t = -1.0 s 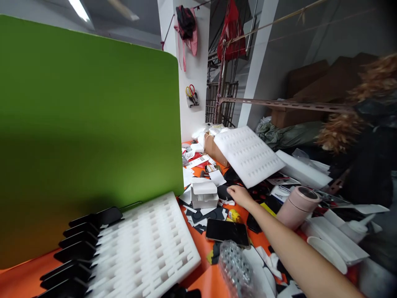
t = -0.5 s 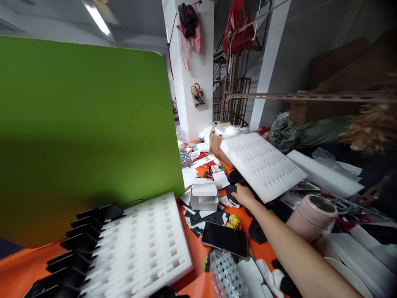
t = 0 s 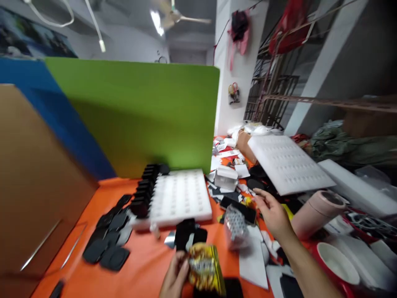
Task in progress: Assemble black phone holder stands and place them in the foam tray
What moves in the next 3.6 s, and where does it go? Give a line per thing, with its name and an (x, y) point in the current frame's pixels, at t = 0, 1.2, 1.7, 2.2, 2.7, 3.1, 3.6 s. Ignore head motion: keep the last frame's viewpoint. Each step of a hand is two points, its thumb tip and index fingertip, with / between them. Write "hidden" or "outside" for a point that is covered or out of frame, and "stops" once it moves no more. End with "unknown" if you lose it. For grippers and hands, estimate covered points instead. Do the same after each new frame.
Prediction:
crumpled white tissue: (271, 246) (271, 246) (271, 246) (271, 246) (290, 244) outside outside
right hand: (254, 199)/(252, 192) outside outside (283, 281)/(274, 271) (282, 264)/(284, 259) outside outside

